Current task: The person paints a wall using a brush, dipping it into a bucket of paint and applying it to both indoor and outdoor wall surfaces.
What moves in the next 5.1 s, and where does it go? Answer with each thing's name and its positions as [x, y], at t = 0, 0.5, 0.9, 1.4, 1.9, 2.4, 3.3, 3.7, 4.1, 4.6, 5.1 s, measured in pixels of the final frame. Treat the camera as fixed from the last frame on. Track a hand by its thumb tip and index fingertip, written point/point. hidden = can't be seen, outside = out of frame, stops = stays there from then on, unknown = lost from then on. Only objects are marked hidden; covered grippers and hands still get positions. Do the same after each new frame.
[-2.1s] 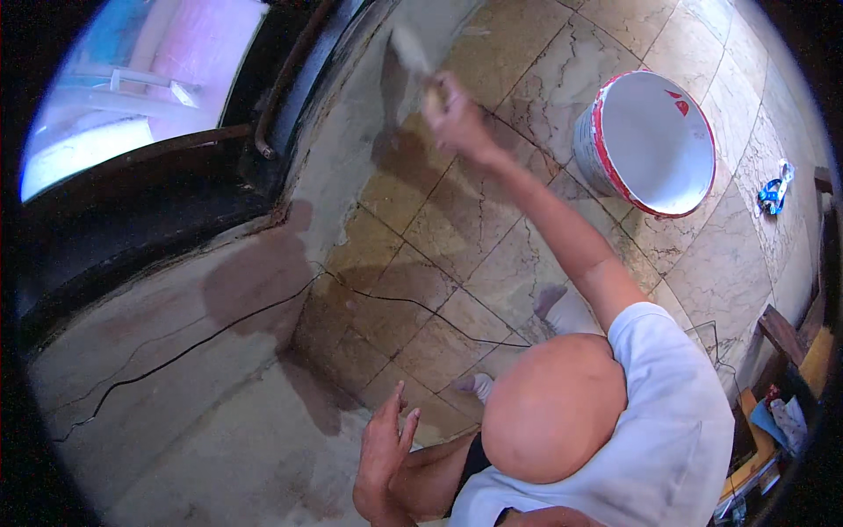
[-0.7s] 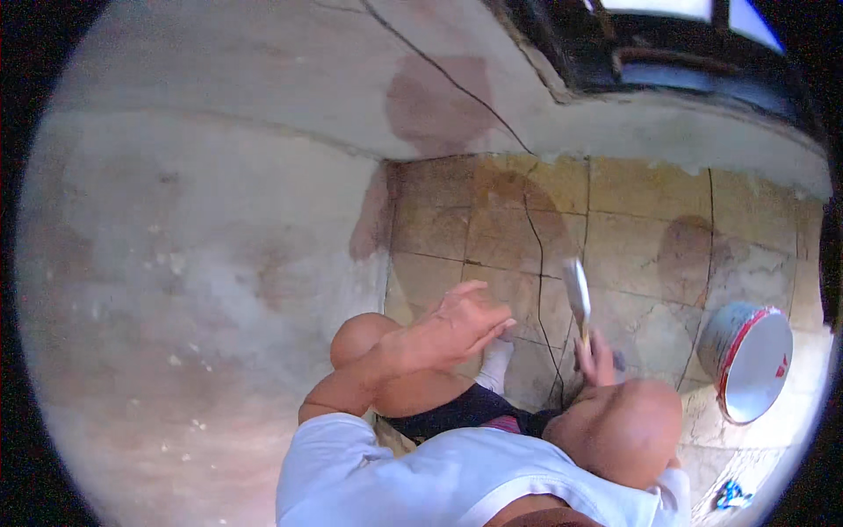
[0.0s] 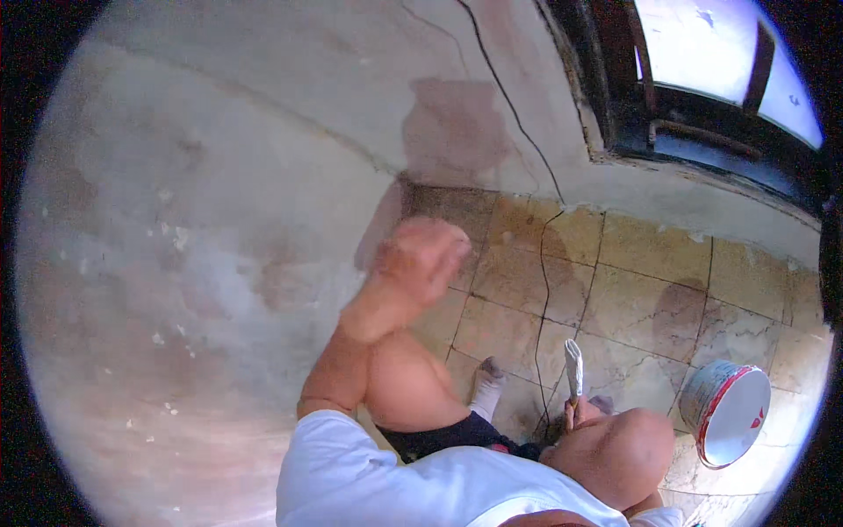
paintbrush with wooden handle: [576, 382] [576, 381] [579, 377] [582, 379] [585, 373] [581, 371] [743, 407] [744, 408] [733, 394] [715, 427] [706, 436]
left hand: [462, 253]/[462, 237] [446, 85]/[399, 52] [448, 73]/[395, 42] [479, 280]/[476, 267] [463, 382]/[485, 376] [475, 384]/[500, 365] [495, 381]/[517, 358] [500, 374]/[522, 353] [504, 377]/[527, 357] [506, 373]/[526, 354] [512, 355]/[515, 343]
right hand: [568, 401]/[572, 402] [572, 398]/[574, 401] [572, 400]/[575, 399] [576, 396]/[575, 400] [627, 428]/[615, 424] [621, 437]/[595, 432] [743, 422]/[751, 420] [747, 428]/[751, 426] [737, 415]/[737, 415] [724, 443]/[726, 444] [713, 456]/[715, 456]

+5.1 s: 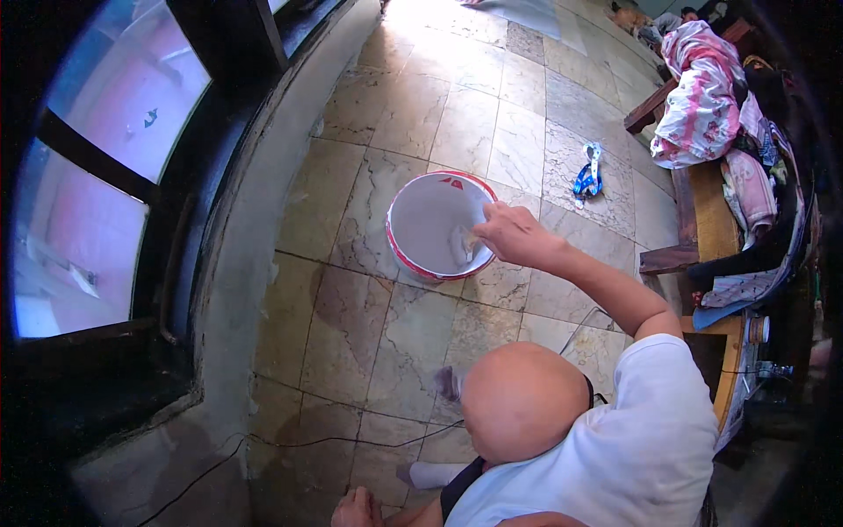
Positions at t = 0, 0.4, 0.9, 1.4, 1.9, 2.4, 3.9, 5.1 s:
paintbrush with wooden handle: [470, 240] [476, 238] [483, 234] [483, 234] [483, 234] [483, 234] [502, 265] [728, 200]
white paint bucket with red rim: [441, 227] [441, 227] [441, 227] [441, 227] [441, 227] [441, 227] [475, 247] [709, 163]
left hand: [378, 500]/[369, 495] [374, 503]/[367, 499] [378, 504]/[361, 494] [385, 510]/[360, 494] [381, 518]/[359, 505] outside/[333, 526] outside outside
right hand: [488, 236]/[488, 232] [480, 221]/[480, 217] [447, 380]/[435, 379] [467, 397]/[455, 395] [451, 375]/[444, 373] [518, 177]/[507, 185] [502, 220]/[503, 236] [743, 154]/[748, 165]

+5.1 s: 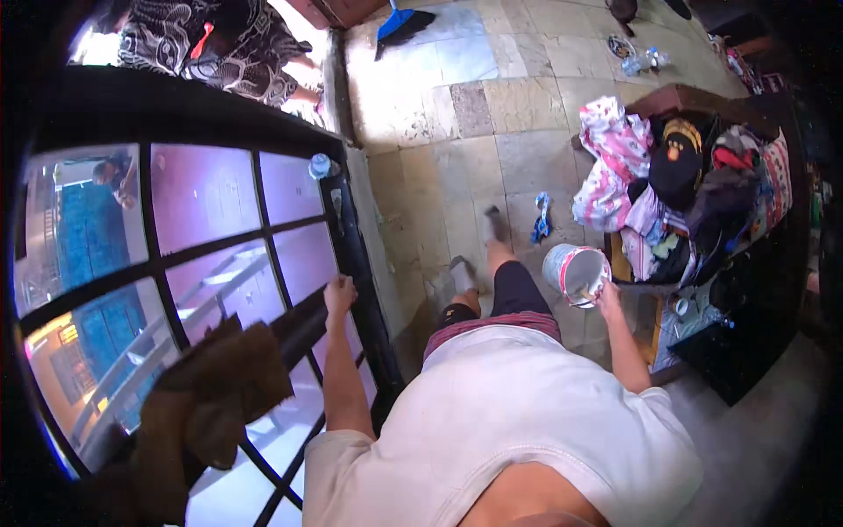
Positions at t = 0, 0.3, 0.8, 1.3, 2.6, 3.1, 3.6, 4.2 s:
paintbrush with wooden handle: [589, 290] [555, 237] hidden hidden [548, 80] [553, 80] [550, 67] [480, 20]
white paint bucket with red rim: [577, 274] [547, 220] [537, 147] [552, 120] [531, 78] [537, 78] [534, 68] [467, 24]
left hand: [350, 275]/[350, 281] [354, 199]/[354, 206] [366, 274]/[367, 270] [341, 39]/[340, 46] unknown
right hand: [599, 271]/[599, 280] [569, 218]/[568, 226] [559, 136]/[561, 146] [569, 104]/[573, 112] [544, 62]/[548, 66] [547, 63]/[551, 68] [539, 50]/[543, 55] [469, 5]/[472, 8]

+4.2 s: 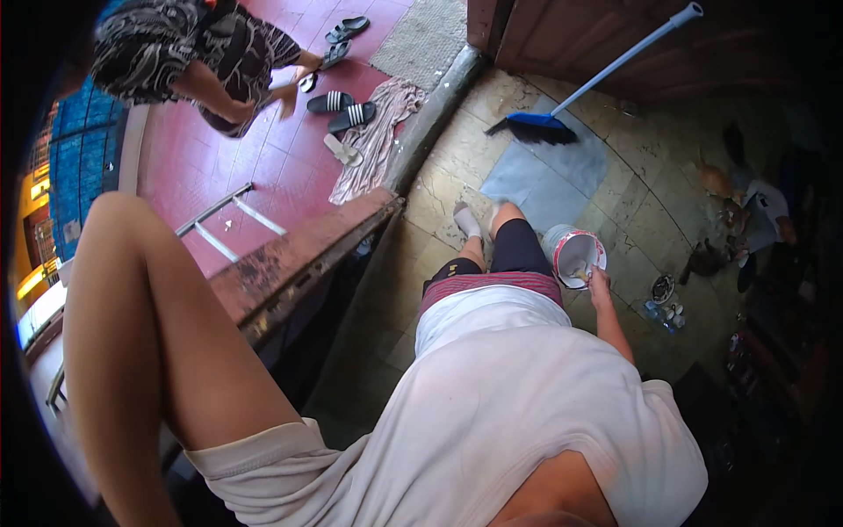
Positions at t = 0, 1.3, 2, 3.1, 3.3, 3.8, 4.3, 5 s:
paintbrush with wooden handle: [582, 271] hidden hidden hidden hidden hidden hidden outside
white paint bucket with red rim: [574, 256] [499, 86] [443, 40] outside outside outside outside outside
right hand: [591, 261]/[588, 268] [507, 84]/[507, 94] [429, 30]/[432, 42] outside outside outside outside outside

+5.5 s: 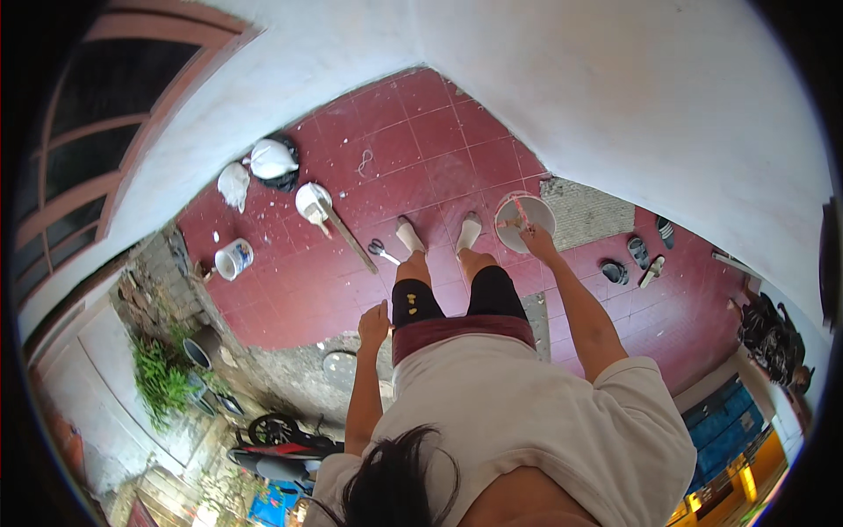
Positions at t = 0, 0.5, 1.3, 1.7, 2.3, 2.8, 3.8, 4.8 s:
paintbrush with wooden handle: [508, 223] [503, 194] [444, 164] stops
white paint bucket with red rim: [524, 221] [515, 192] [454, 162] stops
left hand: [383, 299]/[384, 311] [300, 58]/[284, 57] outside [328, 18]/[308, 5] [426, 135]/[421, 135] [432, 149]/[431, 144] [429, 139]/[428, 139] [436, 142]/[435, 135]
right hand: [519, 226]/[527, 225] [518, 192]/[521, 193] [512, 149]/[516, 150] [606, 89]/[632, 94] [590, 77]/[613, 79] [587, 75]/[606, 73] [587, 76]/[608, 76] [482, 150]/[493, 146]

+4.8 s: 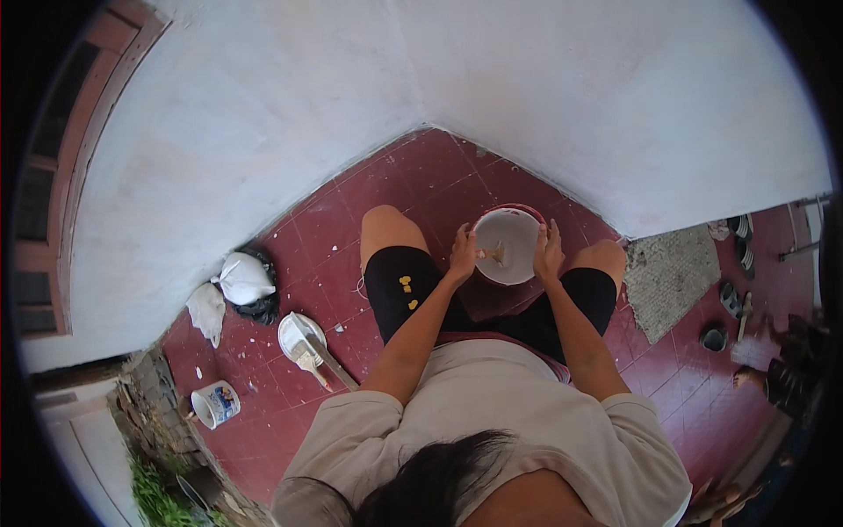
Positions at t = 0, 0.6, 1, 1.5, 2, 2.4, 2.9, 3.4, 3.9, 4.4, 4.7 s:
left hand: [473, 226]/[469, 219] [401, 191]/[420, 201] [348, 203]/[380, 167] [402, 197]/[424, 183] [413, 196]/[431, 189] [398, 201]/[416, 191] [411, 202]/[426, 194] [406, 202]/[420, 193] [431, 208]/[439, 205] [464, 237]/[459, 230] [467, 243]/[457, 234]
right hand: [545, 224]/[556, 217] [540, 221]/[559, 213] [543, 221]/[560, 213] [542, 221]/[558, 217] [542, 218]/[549, 215] [540, 212]/[544, 206] [547, 214]/[555, 203] [540, 218]/[551, 206] [547, 215]/[548, 213] [548, 211]/[545, 208] [545, 208]/[536, 214]

